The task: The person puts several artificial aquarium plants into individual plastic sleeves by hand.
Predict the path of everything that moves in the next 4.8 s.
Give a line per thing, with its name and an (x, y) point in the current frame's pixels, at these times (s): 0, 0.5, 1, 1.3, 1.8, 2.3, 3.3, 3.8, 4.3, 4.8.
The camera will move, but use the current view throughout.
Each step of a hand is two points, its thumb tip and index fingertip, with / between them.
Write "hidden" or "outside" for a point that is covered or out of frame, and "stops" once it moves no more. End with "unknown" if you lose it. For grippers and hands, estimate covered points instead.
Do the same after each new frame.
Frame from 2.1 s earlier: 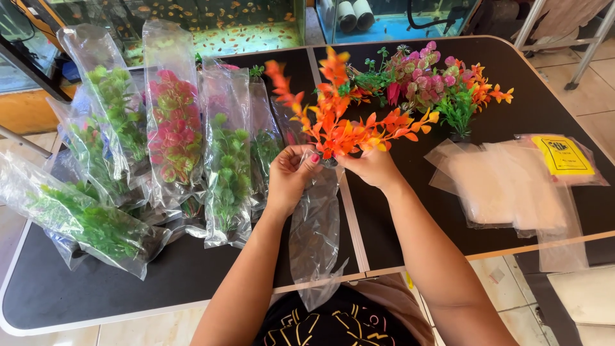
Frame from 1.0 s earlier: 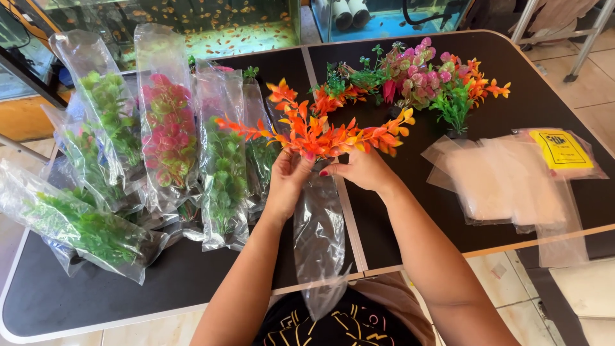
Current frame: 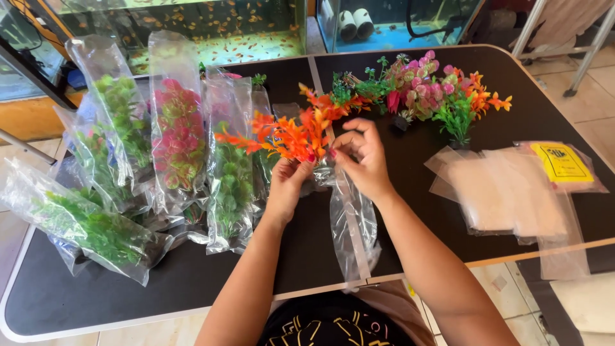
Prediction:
orange artificial aquarium plant: (300, 136) (308, 134) (307, 139) (312, 135) (309, 135) (311, 134) (321, 137) (318, 141) (319, 141) (321, 147)
clear plastic sleeve: (352, 226) (346, 243) (336, 234) (329, 232) (346, 235) (339, 236) (341, 239) (340, 235) (333, 236) (315, 235)
left hand: (314, 156)/(311, 157) (312, 159)/(311, 169) (316, 162)/(317, 173) (329, 173)/(319, 167) (325, 172)/(315, 166) (311, 157)/(306, 163) (315, 161)/(311, 163) (309, 159)/(308, 165) (313, 162)/(305, 165) (307, 160)/(299, 164)
right hand: (330, 152)/(345, 125) (324, 169)/(329, 147) (328, 152)/(334, 141) (336, 146)/(339, 143) (331, 152)/(335, 132) (327, 153)/(329, 153) (332, 153)/(334, 153) (330, 150)/(332, 151) (335, 156)/(340, 156) (330, 161)/(335, 160)

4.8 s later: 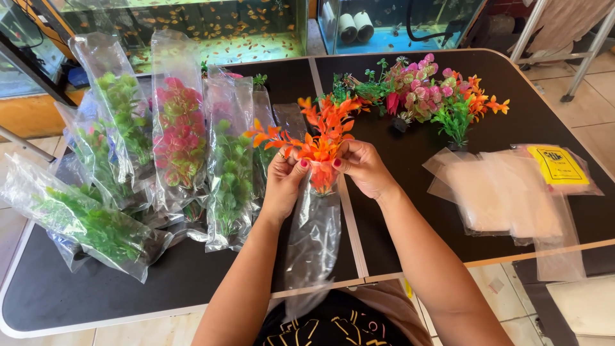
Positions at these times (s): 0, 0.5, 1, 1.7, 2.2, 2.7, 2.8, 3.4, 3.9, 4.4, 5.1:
orange artificial aquarium plant: (321, 147) (325, 155) (321, 150) (322, 150) (323, 153) (326, 156) (327, 159) (327, 165) (327, 162) (321, 164) (319, 174)
clear plastic sleeve: (314, 234) (337, 239) (327, 227) (323, 221) (337, 233) (330, 236) (332, 237) (326, 222) (325, 218) (328, 218) (318, 224)
left hand: (307, 159)/(299, 163) (311, 160)/(312, 158) (318, 163)/(305, 160) (313, 161)/(316, 159) (319, 165)/(317, 168) (313, 162)/(310, 164) (312, 161)/(309, 163) (313, 164)/(309, 167) (321, 167)/(314, 164) (317, 168)/(311, 169) (304, 159)/(301, 162)
right hand: (329, 161)/(335, 160) (335, 153)/(339, 155) (329, 163)/(334, 153) (324, 167)/(331, 160) (328, 159)/(338, 159) (337, 159)/(347, 158) (339, 158)/(347, 159) (341, 151)/(339, 153) (341, 151)/(347, 135) (327, 163)/(333, 143) (326, 161)/(333, 163)

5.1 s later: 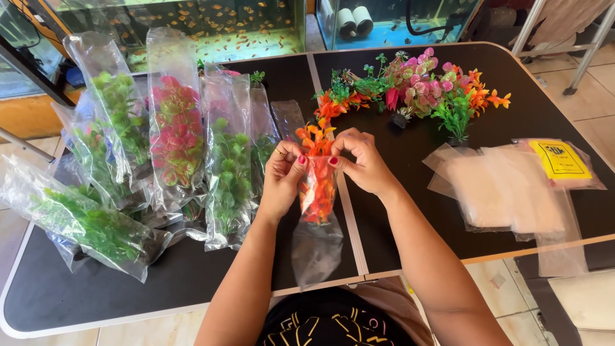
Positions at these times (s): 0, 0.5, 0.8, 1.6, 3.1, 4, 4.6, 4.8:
orange artificial aquarium plant: (318, 171) (319, 175) (329, 145) (339, 147) (379, 140) (350, 160) (349, 179) (334, 162)
clear plastic sleeve: (318, 221) (321, 219) (322, 193) (324, 191) (358, 181) (331, 208) (329, 222) (328, 205)
left hand: (303, 156)/(300, 159) (302, 153)/(298, 153) (342, 190)/(333, 165) (338, 194)/(333, 186) (323, 248)/(330, 230) (346, 208)/(347, 190) (347, 211)/(347, 193) (345, 195)/(338, 170)
right hand: (325, 157)/(332, 160) (329, 161)/(334, 157) (345, 137)/(355, 138) (364, 118)/(373, 122) (411, 109)/(417, 109) (375, 122)/(382, 116) (377, 116)/(396, 81) (387, 113)/(382, 102)

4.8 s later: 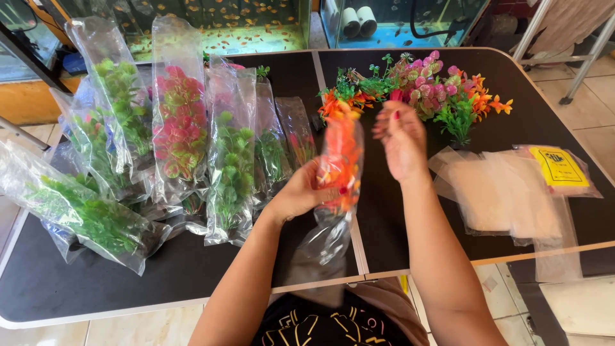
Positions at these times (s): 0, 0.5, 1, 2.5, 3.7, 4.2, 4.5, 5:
orange artificial aquarium plant: (340, 161) (315, 151) (316, 170) (322, 196) (337, 206) (334, 206) (337, 162) (337, 173)
clear plastic sleeve: (332, 204) (311, 197) (323, 215) (331, 229) (346, 224) (344, 224) (338, 177) (336, 183)
left hand: (351, 193)/(343, 168) (311, 146)/(295, 134) (308, 147)/(301, 135) (304, 143)/(305, 154) (291, 142)/(286, 163) (294, 145)/(295, 150) (324, 165)/(320, 140) (355, 195)/(350, 190)
right hand: (395, 113)/(390, 102) (320, 170)/(315, 161) (322, 183)/(320, 174) (312, 180)/(314, 176) (326, 179)/(326, 174) (321, 182)/(321, 175) (342, 142)/(344, 133) (363, 129)/(360, 127)

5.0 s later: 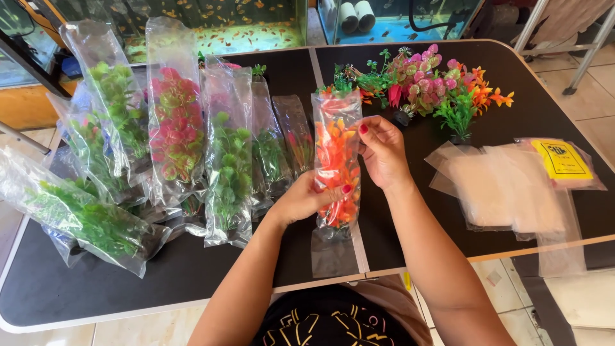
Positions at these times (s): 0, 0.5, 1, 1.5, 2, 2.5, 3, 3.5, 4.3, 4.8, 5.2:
orange artificial aquarium plant: (337, 171) (348, 178) (357, 176) (356, 177) (355, 183) (355, 186) (348, 168) (339, 145) (353, 151) (344, 164) (347, 181)
clear plastic sleeve: (336, 181) (346, 182) (357, 178) (362, 173) (363, 174) (364, 173) (356, 149) (343, 124) (359, 127) (349, 142) (358, 166)
left hand: (355, 193)/(351, 188) (359, 216)/(359, 196) (347, 229)/(349, 214) (352, 240)/(348, 229) (344, 242)/(349, 221) (344, 243)/(348, 220) (340, 226)/(340, 207) (343, 218)/(336, 201) (338, 214)/(337, 210) (353, 209)/(346, 195) (338, 230)/(340, 214)
right hand: (362, 126)/(359, 124) (367, 118)/(367, 119) (394, 104)/(396, 109) (408, 103)/(411, 109) (406, 102)/(410, 108) (417, 100)/(418, 106) (432, 97)/(418, 93) (352, 127)/(355, 131) (369, 117)/(371, 125) (370, 111)/(370, 121) (412, 103)/(403, 97)

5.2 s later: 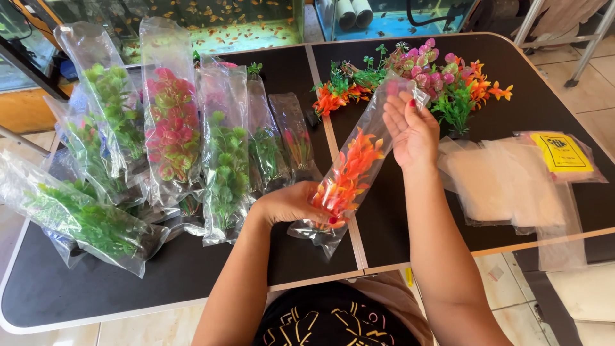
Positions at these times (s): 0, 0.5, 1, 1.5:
orange artificial aquarium plant: (347, 179) (345, 188) (345, 180) (310, 136)
clear plastic sleeve: (357, 163) (353, 172) (352, 165) (306, 122)
left hand: (338, 228)/(340, 212) (341, 241)/(341, 221) (340, 227)/(337, 209) (315, 159)/(307, 146)
right hand: (411, 99)/(402, 92) (383, 112)/(376, 108) (431, 94)/(412, 90) (315, 173)/(310, 155)

